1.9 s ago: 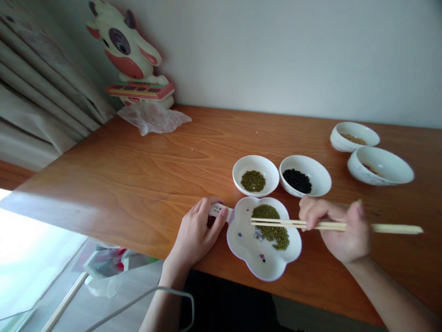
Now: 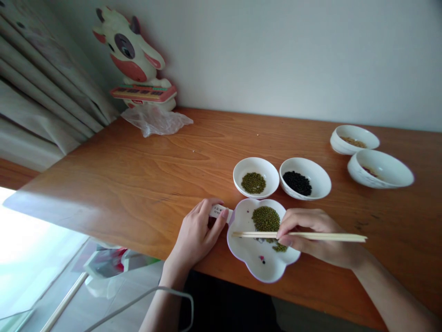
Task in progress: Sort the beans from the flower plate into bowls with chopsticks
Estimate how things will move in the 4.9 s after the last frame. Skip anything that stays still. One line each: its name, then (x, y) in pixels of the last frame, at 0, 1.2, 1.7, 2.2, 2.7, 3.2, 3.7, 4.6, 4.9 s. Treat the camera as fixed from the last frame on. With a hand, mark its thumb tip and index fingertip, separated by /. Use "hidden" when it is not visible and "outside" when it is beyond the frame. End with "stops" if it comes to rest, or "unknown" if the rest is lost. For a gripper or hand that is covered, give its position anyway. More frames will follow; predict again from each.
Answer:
pair of wooden chopsticks: (300, 236) (337, 234) (330, 230) (331, 232) (359, 224) (358, 222) (331, 227) (325, 232) (324, 232)
right hand: (283, 244)/(280, 243) (337, 216)/(300, 237) (330, 214)/(296, 231) (328, 215)/(296, 235) (411, 207)/(334, 219) (391, 197)/(323, 219) (339, 209)/(297, 227) (325, 215)/(290, 229) (323, 216)/(291, 231)

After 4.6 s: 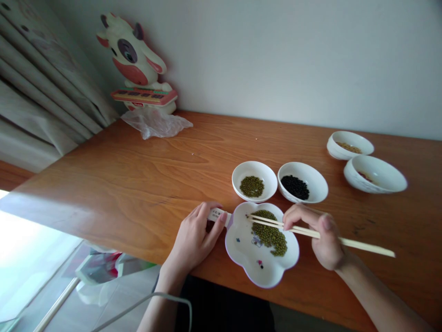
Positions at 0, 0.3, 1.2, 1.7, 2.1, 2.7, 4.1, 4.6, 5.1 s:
right hand: (322, 220)/(288, 233) (320, 220)/(289, 235) (324, 220)/(285, 232) (333, 218)/(289, 234) (327, 220)/(285, 233) (325, 217)/(286, 236) (331, 213)/(291, 233) (326, 217)/(288, 235) (332, 221)/(288, 236)

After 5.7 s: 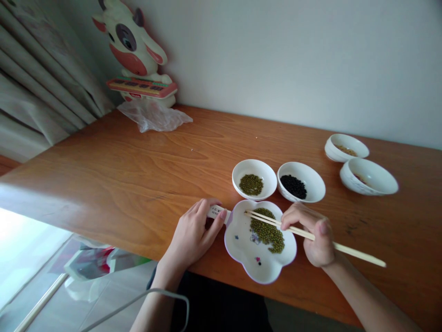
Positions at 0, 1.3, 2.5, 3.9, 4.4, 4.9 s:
pair of wooden chopsticks: (316, 238) (323, 237) (323, 242) (319, 238) (312, 238) (313, 240)
right hand: (323, 225)/(285, 235) (342, 225)/(290, 234) (343, 232)/(287, 237) (323, 221)/(283, 232) (288, 223)/(281, 232) (299, 220)/(282, 235)

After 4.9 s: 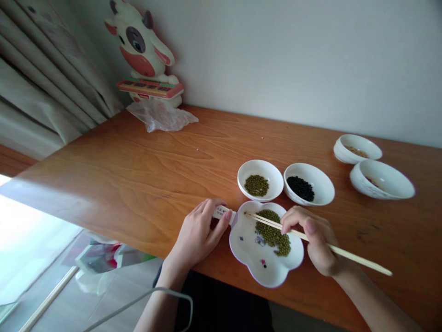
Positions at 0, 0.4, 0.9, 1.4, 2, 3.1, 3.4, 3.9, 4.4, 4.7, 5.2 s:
pair of wooden chopsticks: (322, 243) (320, 245) (325, 245) (323, 241) (332, 239) (327, 240) (326, 239) (336, 239) (329, 240) stops
right hand: (308, 222)/(288, 237) (315, 225)/(286, 238) (320, 225)/(288, 237) (312, 220)/(287, 235) (332, 217)/(294, 236) (331, 220)/(291, 234) (325, 216)/(289, 232) (350, 218)/(298, 234) (349, 221)/(293, 234) (347, 224)/(291, 235) (333, 218)/(290, 234)

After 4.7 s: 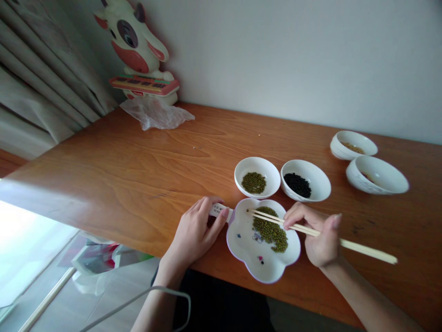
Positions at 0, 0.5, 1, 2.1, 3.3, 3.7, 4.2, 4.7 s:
right hand: (342, 219)/(287, 232) (329, 214)/(287, 231) (344, 217)/(289, 230) (335, 215)/(288, 233) (353, 210)/(300, 239) (350, 207)/(306, 246) (325, 217)/(291, 248) (333, 217)/(295, 238)

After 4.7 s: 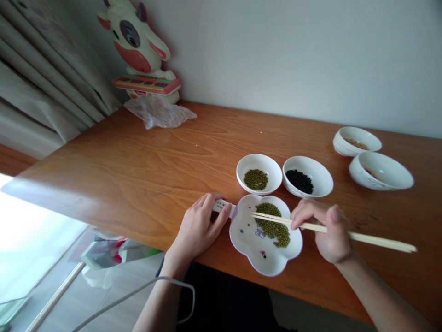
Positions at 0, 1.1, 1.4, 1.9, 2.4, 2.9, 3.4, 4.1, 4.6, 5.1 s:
pair of wooden chopsticks: (333, 231) (321, 225) (320, 223) (354, 213) (349, 206) (329, 226) (328, 229) (329, 227) (322, 213) (313, 207)
flower-shaped plate with handle: (266, 233) (266, 233) (266, 233) (266, 233) (266, 233) (266, 233) (266, 233) (266, 233) (265, 234) (245, 232)
left hand: (229, 208)/(226, 203) (229, 208)/(227, 203) (229, 208)/(226, 203) (228, 208)/(226, 203) (227, 209)/(226, 203) (227, 209)/(225, 203) (228, 209)/(225, 203) (227, 209)/(224, 204) (223, 215)/(219, 213) (205, 235)/(190, 244)
right hand: (335, 211)/(297, 232) (340, 202)/(294, 232) (337, 200)/(294, 231) (397, 190)/(336, 213) (377, 185)/(329, 200) (344, 208)/(296, 228) (337, 211)/(299, 230) (336, 204)/(298, 229) (333, 187)/(303, 214) (314, 187)/(302, 209)

